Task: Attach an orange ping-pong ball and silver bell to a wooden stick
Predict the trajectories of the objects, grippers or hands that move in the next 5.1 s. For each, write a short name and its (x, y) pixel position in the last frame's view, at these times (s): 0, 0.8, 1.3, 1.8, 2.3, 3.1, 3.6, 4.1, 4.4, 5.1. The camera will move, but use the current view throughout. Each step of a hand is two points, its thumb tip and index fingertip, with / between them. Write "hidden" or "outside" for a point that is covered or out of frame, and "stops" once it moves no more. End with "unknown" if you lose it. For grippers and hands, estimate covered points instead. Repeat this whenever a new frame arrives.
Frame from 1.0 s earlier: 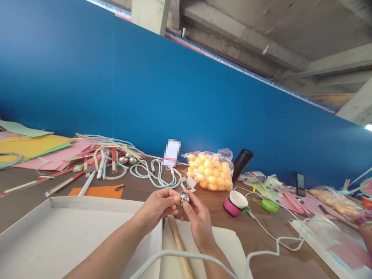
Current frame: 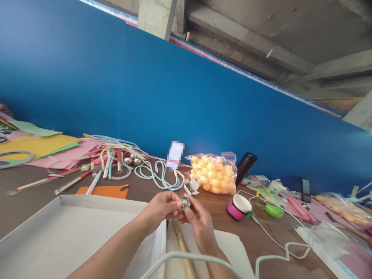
orange ping-pong ball with silver metal covering: (185, 204) (183, 205) (182, 206) (182, 206) (182, 203) (181, 201) (176, 196) (169, 188) (167, 186) (170, 190)
wooden-handled hammer: (183, 247) (183, 247) (183, 247) (183, 247) (183, 247) (183, 247) (183, 247) (189, 243) (192, 240) (196, 229)
left hand: (184, 202)/(179, 206) (182, 203)/(177, 206) (181, 204)/(176, 206) (181, 204)/(176, 206) (180, 201)/(174, 203) (180, 197)/(182, 195) (177, 195)/(178, 193) (167, 188)/(166, 186) (165, 186)/(166, 184) (169, 188)/(171, 182)
right hand: (188, 207)/(185, 195) (186, 208)/(183, 197) (185, 209)/(181, 198) (185, 209)/(181, 198) (185, 206)/(183, 195) (186, 204)/(182, 196) (181, 212)/(180, 204) unknown

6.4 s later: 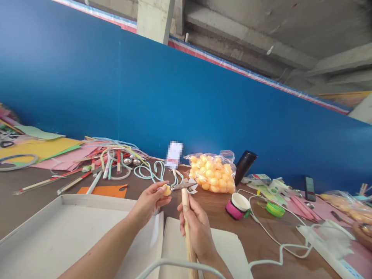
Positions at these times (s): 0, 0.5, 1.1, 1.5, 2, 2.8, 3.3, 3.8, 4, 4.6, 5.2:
right hand: (185, 204)/(180, 196) (185, 204)/(181, 194) (189, 204)/(182, 195) (188, 204)/(180, 195) (186, 203)/(181, 194) (186, 203)/(181, 195) (185, 203)/(178, 198) (184, 204)/(178, 196) (184, 204)/(178, 196) (184, 204)/(178, 196) (192, 201)/(186, 192)

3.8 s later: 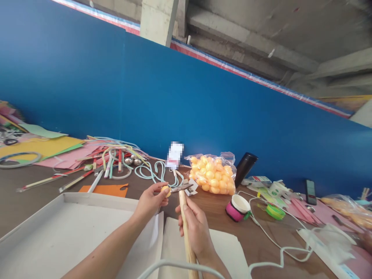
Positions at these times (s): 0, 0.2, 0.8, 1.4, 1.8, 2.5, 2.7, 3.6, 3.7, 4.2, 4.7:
right hand: (185, 204)/(179, 196) (184, 204)/(178, 196) (184, 204)/(178, 196) (193, 201)/(187, 192) (190, 203)/(185, 193) (184, 207)/(181, 194) stops

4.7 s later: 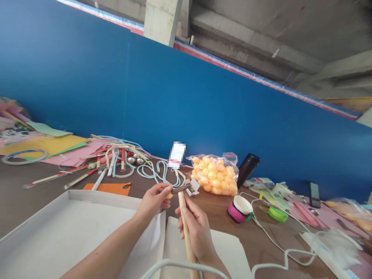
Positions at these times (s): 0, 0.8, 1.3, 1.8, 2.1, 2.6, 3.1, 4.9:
orange ping-pong ball with silver metal covering: (169, 194) (169, 193) (167, 193) (167, 193) (165, 190) (167, 192) (175, 198) (201, 194)
wooden-handled hammer: (187, 230) (188, 230) (185, 229) (185, 229) (186, 231) (177, 233) (177, 237) (177, 237)
left hand: (172, 185)/(171, 186) (170, 185)/(171, 186) (170, 185)/(170, 186) (171, 185)/(170, 187) (167, 183)/(167, 184) (169, 184)/(168, 185) (176, 190)/(177, 193) (196, 187)/(193, 183)
right hand: (186, 205)/(182, 194) (188, 205)/(183, 193) (184, 206)/(181, 194) (183, 206)/(180, 195) (183, 206)/(179, 200) (178, 212)/(176, 202) (180, 207)/(181, 193) (204, 195)/(202, 194)

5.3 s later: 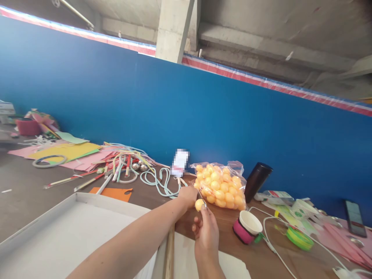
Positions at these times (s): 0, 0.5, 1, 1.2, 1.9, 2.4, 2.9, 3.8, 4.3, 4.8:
orange ping-pong ball with silver metal covering: (200, 205) (200, 205) (188, 207) (185, 209) (181, 209) (181, 210) (180, 211) (181, 210) stops
left hand: (198, 198)/(194, 196) (195, 194)/(195, 193) (180, 195)/(179, 198) (175, 203)/(176, 200) (177, 210)/(178, 209) (175, 207)/(176, 209) (175, 210)/(177, 209) (176, 209)/(175, 210) (177, 210)/(176, 212) (179, 211)/(176, 213)
right hand: (203, 205)/(202, 204) (203, 205)/(202, 204) (192, 207)/(191, 204) (188, 208)/(188, 204) (182, 212)/(184, 204) (182, 212)/(184, 203) (181, 214)/(184, 203) (182, 214)/(184, 202) (183, 214)/(186, 202) (184, 216)/(188, 201)

